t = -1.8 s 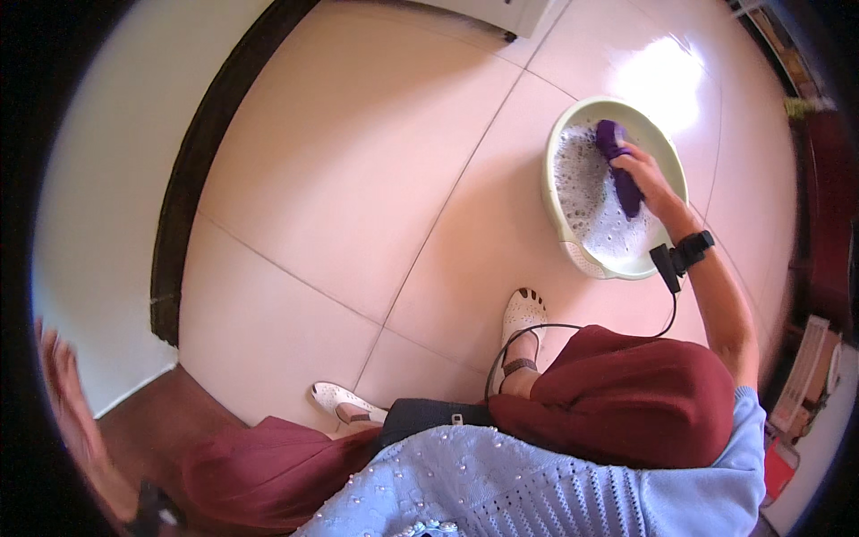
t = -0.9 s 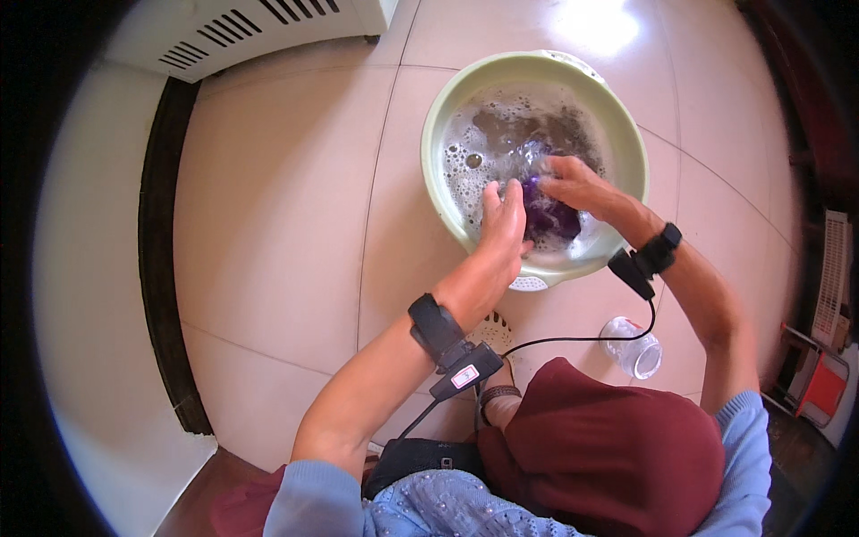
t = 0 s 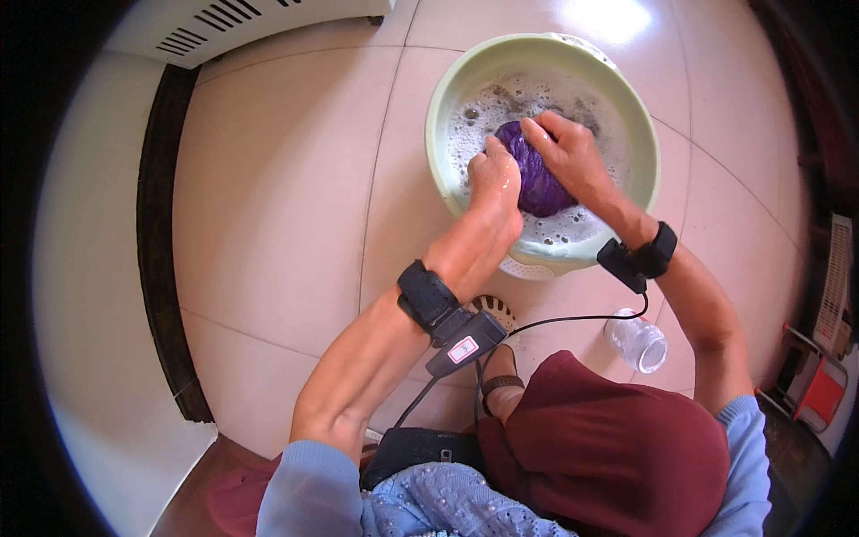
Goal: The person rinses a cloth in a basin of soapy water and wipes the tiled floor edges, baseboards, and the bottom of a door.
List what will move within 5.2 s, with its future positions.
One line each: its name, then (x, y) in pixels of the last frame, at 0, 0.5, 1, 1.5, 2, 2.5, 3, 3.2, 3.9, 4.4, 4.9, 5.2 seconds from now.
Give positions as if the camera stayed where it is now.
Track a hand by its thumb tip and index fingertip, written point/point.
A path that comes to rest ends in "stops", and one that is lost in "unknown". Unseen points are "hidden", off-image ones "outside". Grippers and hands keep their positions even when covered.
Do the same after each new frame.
purple cloth: (534, 172) (545, 131) (549, 174) (570, 141) (592, 124) (609, 116) (606, 108) (569, 113) (523, 119) (542, 170) (535, 185) (529, 183)
left hand: (487, 133)/(509, 143) (506, 136)/(504, 114) (507, 186)/(516, 181) (555, 148)/(555, 106) (530, 125)/(534, 105) (545, 139)/(529, 106) (521, 92)/(518, 49) (575, 128)/(558, 77) (518, 146)/(497, 130) (508, 130)/(531, 146) (532, 141)/(541, 142) (506, 133)/(531, 136)
right hand: (531, 118)/(534, 124) (602, 124)/(605, 116) (581, 158)/(564, 143) (611, 113)/(598, 97) (614, 85)/(602, 70) (694, 58)/(682, 37) (689, 47)/(666, 38) (588, 95)/(565, 64) (553, 155)/(545, 121) (537, 163)/(533, 146) (514, 178)/(521, 170) (504, 143)/(511, 136)

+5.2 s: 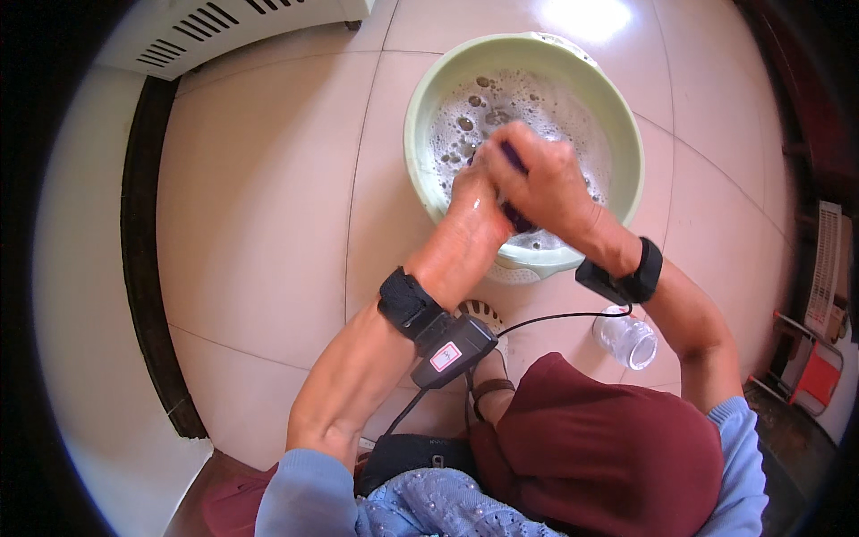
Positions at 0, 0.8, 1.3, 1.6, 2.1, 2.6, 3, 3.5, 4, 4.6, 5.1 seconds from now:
purple cloth: (514, 185) (530, 172) (502, 186) (504, 188) (513, 150) (555, 161) (588, 124) (605, 86) (612, 86) (625, 87) (631, 92)
left hand: (490, 138)/(515, 140) (493, 143)/(492, 151) (492, 140)/(519, 136) (501, 149)/(520, 138) (483, 137)/(473, 121) (451, 112)/(476, 106) (493, 100)/(545, 113) (519, 161)/(523, 180) (443, 122)/(498, 123) (425, 119)/(478, 103) (387, 110)/(442, 79)
right hand: (488, 147)/(495, 140) (548, 158)/(531, 143) (475, 173)/(495, 155) (487, 141)/(498, 137) (544, 157)/(536, 133) (582, 149)/(566, 132) (628, 94)/(592, 70) (655, 47)/(633, 38) (671, 40)/(649, 39) (690, 50)/(668, 42) (684, 58)/(669, 56)

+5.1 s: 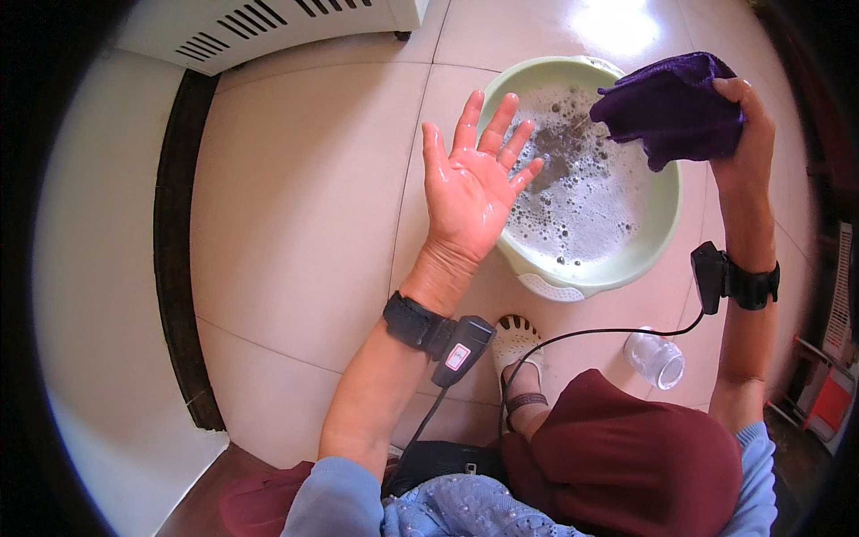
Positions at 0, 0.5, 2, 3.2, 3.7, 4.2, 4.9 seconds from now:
purple cloth: (668, 109) (656, 124) (587, 193) (581, 210) (590, 186) (539, 150) (522, 255)
left hand: (430, 118)/(484, 90) (515, 109)/(524, 90) (583, 208)/(568, 182) (574, 226)/(561, 189) (579, 202)/(586, 134) (561, 175)/(548, 156) (545, 197)/(552, 203)
right hand: (718, 75)/(704, 72) (705, 85)/(686, 79) (590, 203)/(582, 172) (584, 209)/(583, 190) (589, 210)/(569, 161) (562, 163)/(560, 147) (542, 240)/(480, 206)

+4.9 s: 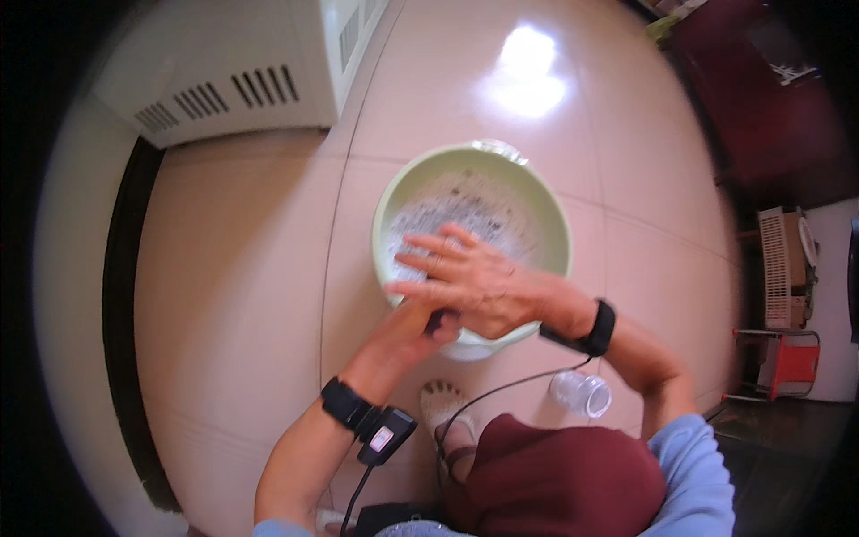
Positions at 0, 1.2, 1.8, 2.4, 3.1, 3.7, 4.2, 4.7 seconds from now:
purple cloth: (436, 322) (481, 257) (402, 231) (422, 282) (405, 286) (197, 293) (101, 445) (182, 469)
light green plastic basin: (471, 247) (471, 247) (471, 247) (490, 243) (513, 237) (561, 242) (555, 283) (555, 283)
left hand: (451, 272)/(458, 276) (510, 267)/(467, 236) (412, 256)/(385, 233) (432, 301)/(413, 277) (395, 311)/(388, 274) (198, 312)/(196, 282) (82, 441)/(103, 446) (182, 474)/(181, 463)
right hand: (451, 308)/(396, 285) (460, 214)/(471, 233) (505, 192)/(507, 184) (568, 217)/(565, 216) (579, 224)/(582, 216) (618, 254)/(618, 257) (550, 168)/(555, 153) (142, 305)/(145, 299)

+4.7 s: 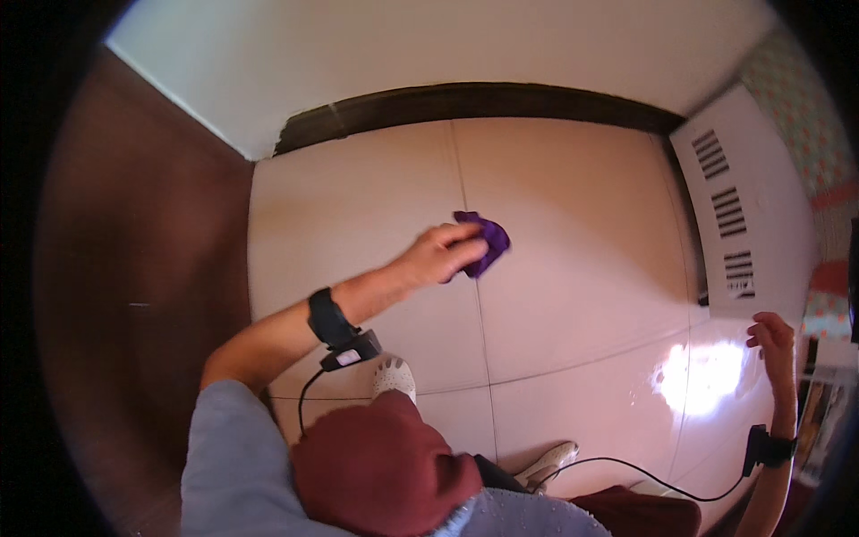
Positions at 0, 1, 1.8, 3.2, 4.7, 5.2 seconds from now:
purple cloth: (482, 243) (472, 174) (441, 195) (415, 226) stops
left hand: (480, 245)/(487, 239) (399, 148)/(420, 142) (405, 174)/(421, 171) (450, 213)/(462, 226) (355, 257)/(358, 260) (294, 240)/(296, 242)
right hand: (758, 322)/(754, 317) (471, 186)/(479, 203) (495, 214)/(490, 225) (552, 227)/(551, 212) (755, 378)/(753, 381) (707, 530)/(705, 533)

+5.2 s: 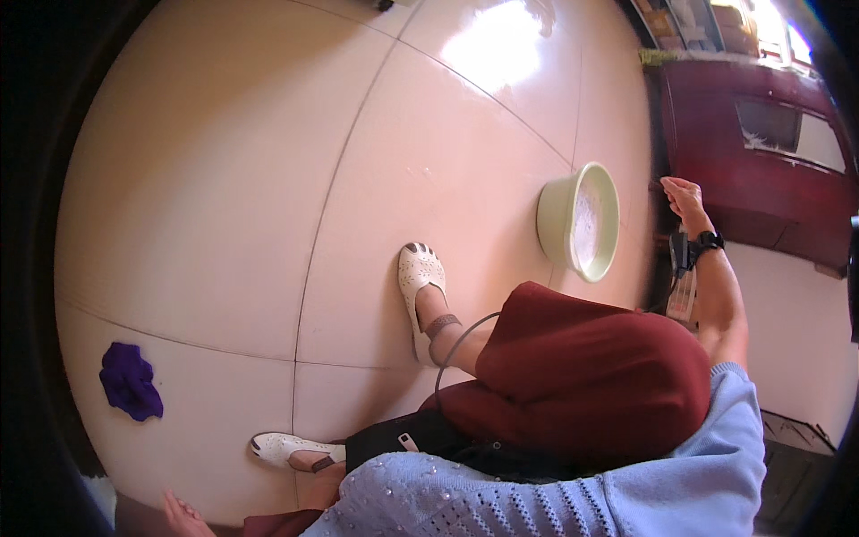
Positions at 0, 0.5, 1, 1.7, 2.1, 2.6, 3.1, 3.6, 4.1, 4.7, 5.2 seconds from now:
purple cloth: (130, 381) (130, 381) (130, 381) (130, 381) (130, 381) (130, 381) (130, 381) (128, 378) (122, 71) hidden (400, 18)
left hand: (167, 497)/(168, 489) (150, 492)/(145, 480) (144, 489)/(144, 483) (178, 467)/(175, 461) (157, 452)/(151, 446) (153, 433)/(146, 433) (116, 441)/(105, 422) (165, 505)/(176, 505) unknown
right hand: (664, 179)/(663, 180) (603, 223)/(603, 226) (584, 213)/(579, 209) (600, 223)/(606, 218) (552, 70)/(568, 84) (105, 365)/(116, 350) (98, 438)/(115, 436) (142, 394)/(124, 396) (128, 67)/(107, 79) unknown

